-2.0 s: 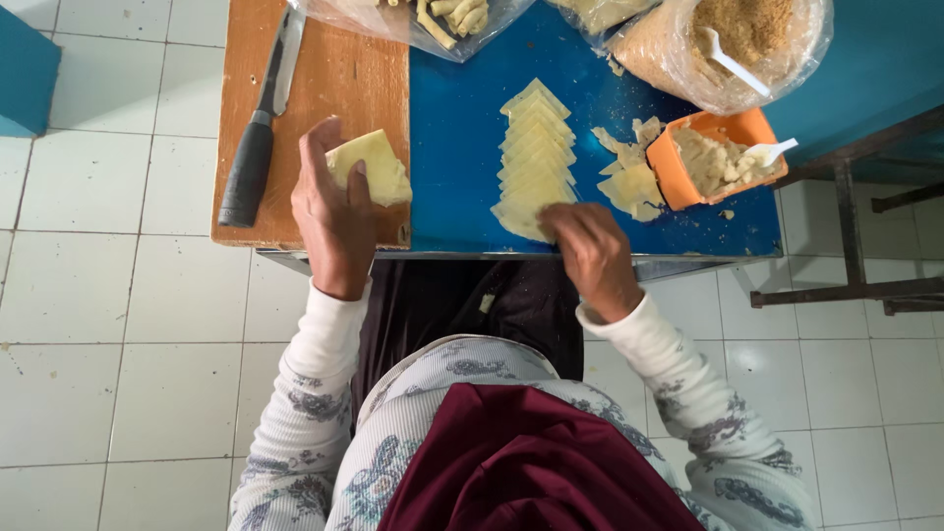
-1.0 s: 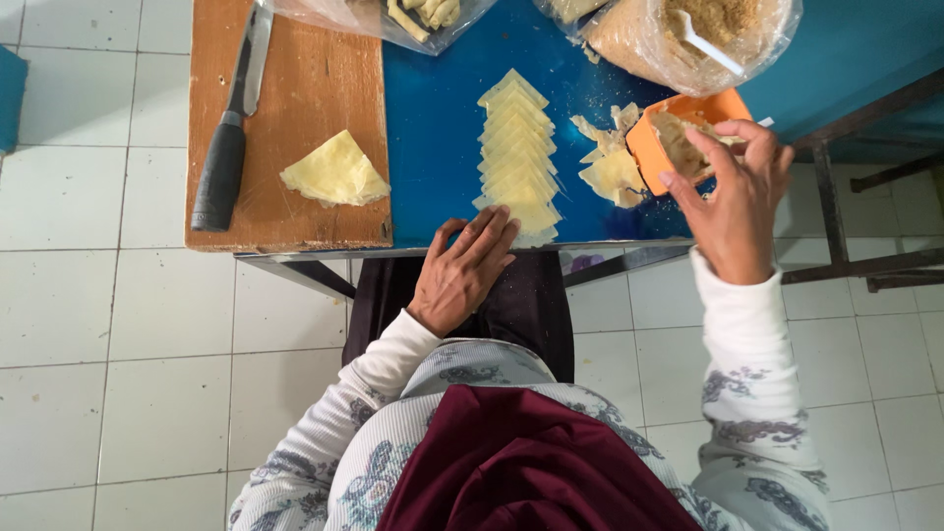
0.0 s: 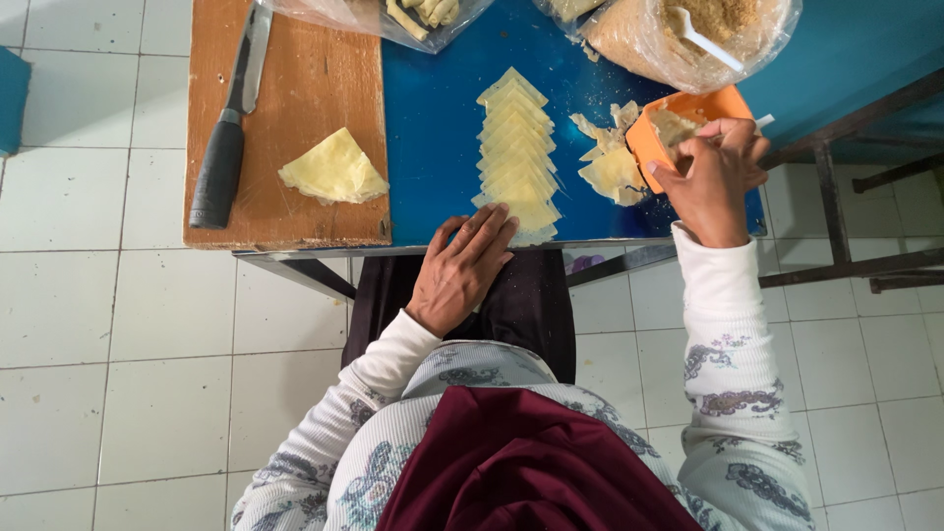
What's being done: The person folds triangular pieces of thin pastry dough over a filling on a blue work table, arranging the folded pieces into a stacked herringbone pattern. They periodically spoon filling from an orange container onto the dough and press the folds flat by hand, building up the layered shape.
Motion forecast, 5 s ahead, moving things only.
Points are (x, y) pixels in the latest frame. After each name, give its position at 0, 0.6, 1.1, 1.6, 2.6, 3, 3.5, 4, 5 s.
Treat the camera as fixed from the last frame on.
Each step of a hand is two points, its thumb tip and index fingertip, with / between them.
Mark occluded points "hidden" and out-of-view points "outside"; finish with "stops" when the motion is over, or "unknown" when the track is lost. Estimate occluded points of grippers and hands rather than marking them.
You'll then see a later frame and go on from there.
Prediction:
left hand: (507, 255)/(512, 217) (510, 250)/(507, 202) (513, 249)/(507, 203) (516, 243)/(506, 208) (520, 223)/(507, 171) (519, 220)/(508, 171) (524, 202)/(508, 171) (528, 203)/(510, 170) (517, 181)/(502, 141)
right hand: (650, 172)/(676, 172) (565, 217)/(529, 193) (577, 200)/(545, 183) (575, 210)/(525, 184) (571, 185)/(533, 155) (577, 188)/(528, 169) (573, 161)/(518, 133) (584, 153)/(528, 117) (680, 218)/(696, 183)

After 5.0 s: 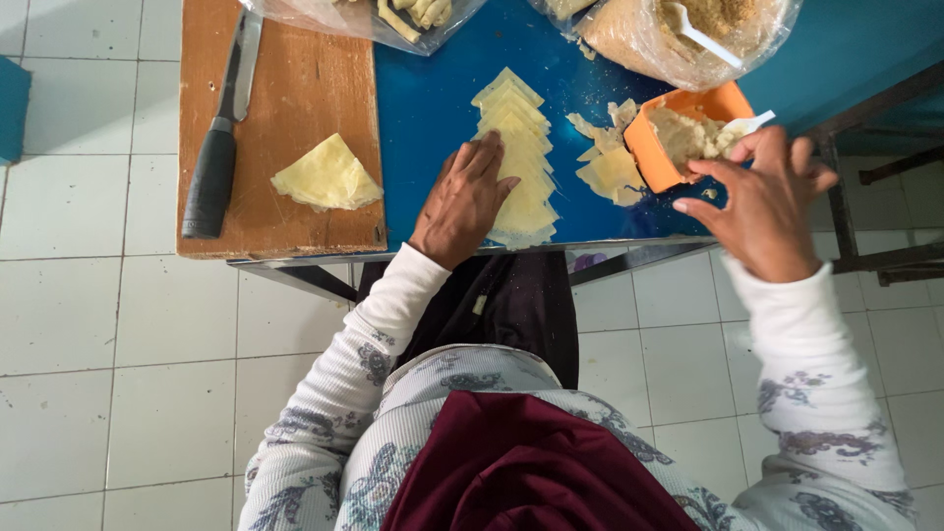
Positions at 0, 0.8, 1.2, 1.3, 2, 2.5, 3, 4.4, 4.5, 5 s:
left hand: (515, 182)/(499, 142) (511, 175)/(496, 139) (510, 170)/(499, 128) (509, 169)/(499, 129) (513, 156)/(502, 132) (519, 159)/(500, 131) (520, 159)/(499, 132) (510, 157)/(492, 138) stops
right hand: (681, 216)/(697, 180) (643, 181)/(615, 146) (553, 133)/(512, 115) (566, 128)/(521, 107) (574, 114)/(509, 93) (569, 100)/(512, 75) (562, 94)/(512, 83) (686, 221)/(692, 175) (701, 227)/(688, 180) (586, 147)/(532, 118)

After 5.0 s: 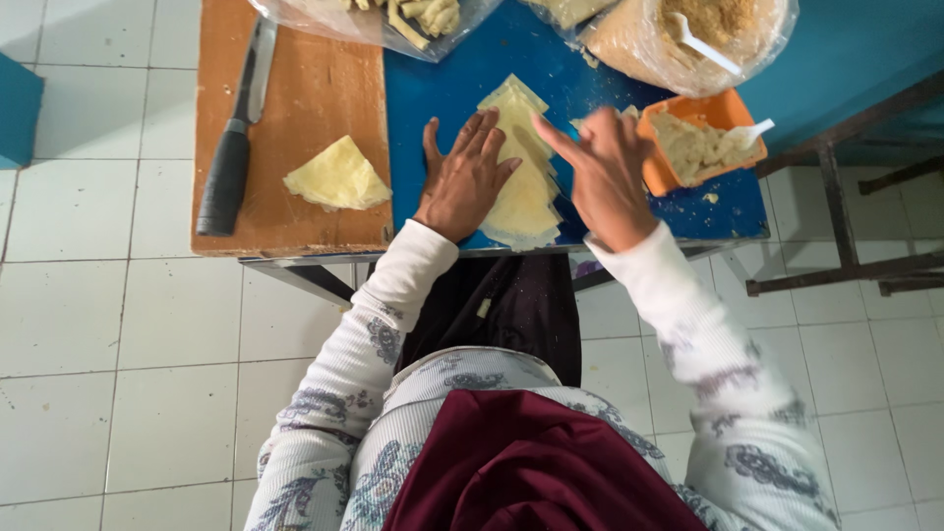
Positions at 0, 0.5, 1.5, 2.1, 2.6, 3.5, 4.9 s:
white plastic spoon: (708, 50) (708, 50) (708, 50) (704, 58) (721, 53) (551, 227) (695, 60)
left hand: (515, 161)/(499, 137) (521, 163)/(502, 140) (508, 154)/(501, 138) (503, 211)/(477, 194) (501, 231)/(480, 221) (489, 230)/(479, 217) (514, 254)/(512, 217)
right hand: (589, 153)/(536, 124) (574, 91)/(540, 59) (759, 38)/(753, 38) (734, 73)/(725, 62) (749, 74)/(743, 59) (585, 235)/(580, 226) (570, 248)/(573, 233)

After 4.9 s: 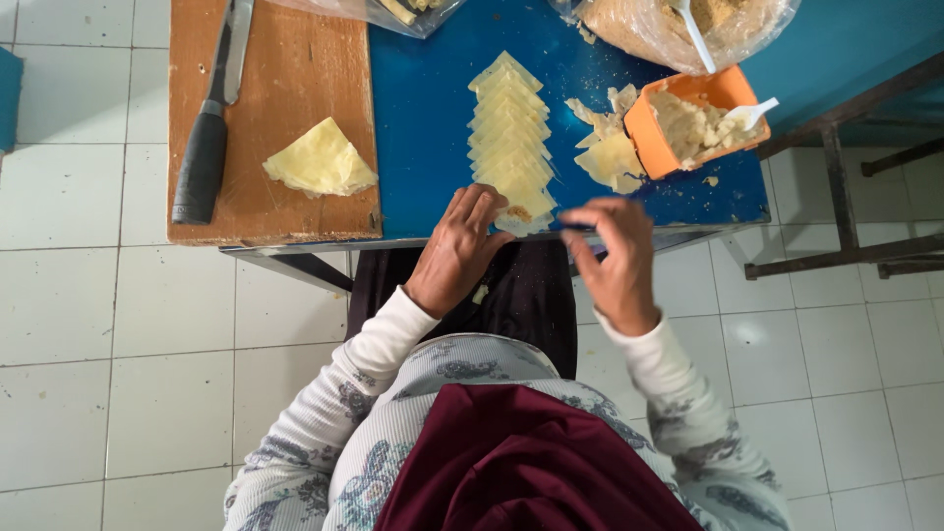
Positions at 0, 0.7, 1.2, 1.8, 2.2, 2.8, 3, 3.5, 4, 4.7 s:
thin triangular pastry wrapper: (521, 211) (518, 211) (518, 208) (515, 210) (517, 209) (514, 207) (516, 204) (515, 168) (533, 91) hidden
left hand: (508, 241)/(506, 203) (505, 228)/(507, 201) (501, 208)/(506, 199) (508, 217)/(507, 203) (509, 198)/(503, 196) (508, 201)/(503, 196) (502, 196)/(502, 192) (520, 245)/(519, 197) (526, 248)/(532, 201) (528, 255)/(537, 206)
right hand: (566, 234)/(569, 218) (518, 237)/(538, 204) (529, 201)/(528, 198) (522, 209)/(529, 204) (521, 202)/(528, 198) (513, 202)/(521, 196) (531, 211)/(521, 200) (561, 166)/(518, 126) (531, 83)/(536, 26) (702, 59)/(718, 43)

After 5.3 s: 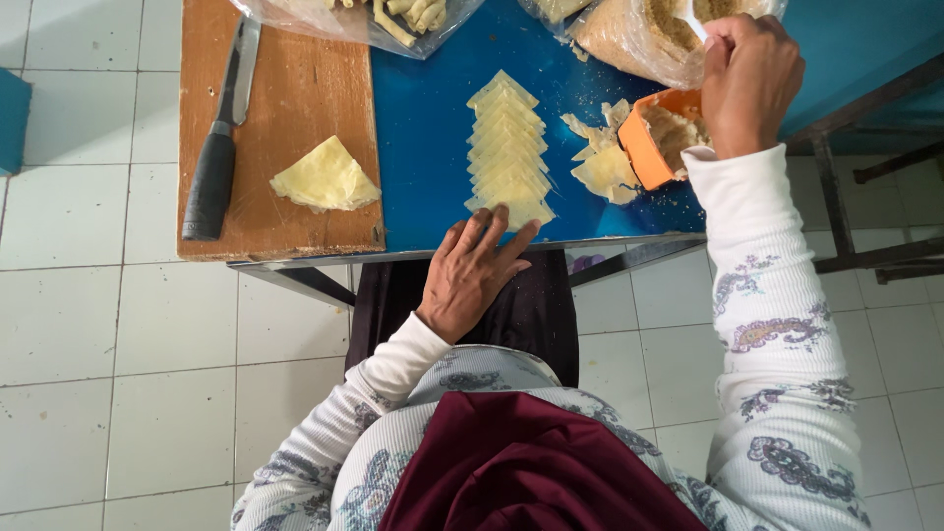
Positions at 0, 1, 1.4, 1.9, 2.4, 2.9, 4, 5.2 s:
white plastic spoon: (698, 27) (552, 215) (550, 221) (631, 158) (687, 54) stops
left hand: (525, 266)/(533, 218) (490, 221)/(470, 208) (481, 215)/(473, 215) (492, 209)/(487, 213) (511, 235)/(503, 205) (511, 236)/(507, 203) (504, 209)/(501, 205) (504, 215)/(499, 197)
right hand: (718, 41)/(716, 36) (578, 223)/(569, 211) (585, 234)/(573, 218) (664, 182)/(663, 174) (640, 115)/(621, 109) (550, 227)/(553, 210) (524, 214)/(524, 204) (541, 209)/(520, 182)

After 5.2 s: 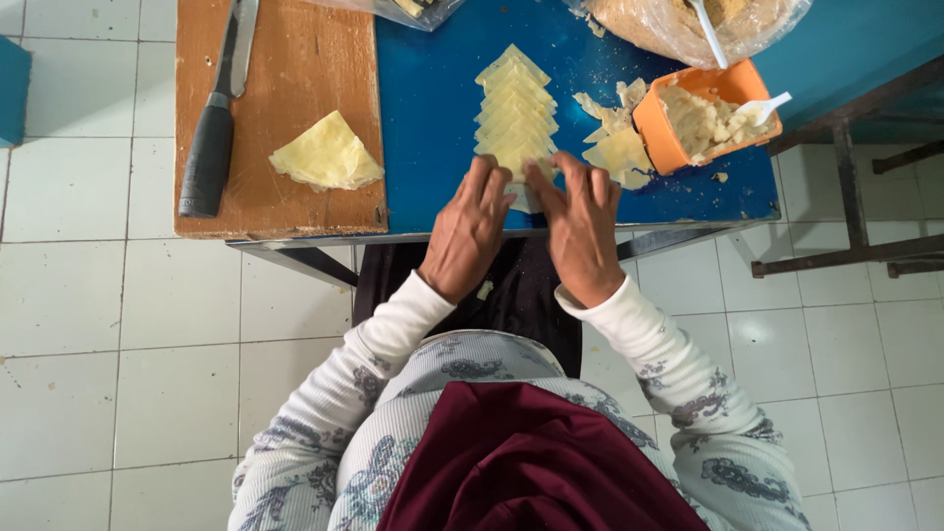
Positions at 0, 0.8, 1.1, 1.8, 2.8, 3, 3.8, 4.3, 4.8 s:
thin triangular pastry wrapper: (521, 174) (532, 123) hidden hidden hidden hidden hidden hidden hidden
torn pastry scrap: (618, 153) (618, 153) (618, 153) (613, 153) (554, 185) (553, 196) (670, 157) (528, 202) (532, 189)
left hand: (511, 198)/(506, 179) (535, 234)/(536, 186) (537, 236)/(542, 189) (491, 214)/(499, 188) (555, 197)/(531, 201) (553, 206)/(536, 190) (615, 180)/(613, 173) (473, 170)/(488, 158) (521, 226)/(520, 182)
right hand: (549, 193)/(528, 164) (529, 113)/(529, 52) outside (616, 171)/(622, 163) (561, 190)/(559, 175) (548, 203)/(556, 184) (652, 155)/(667, 153) (513, 208)/(542, 187) (517, 193)/(539, 161)

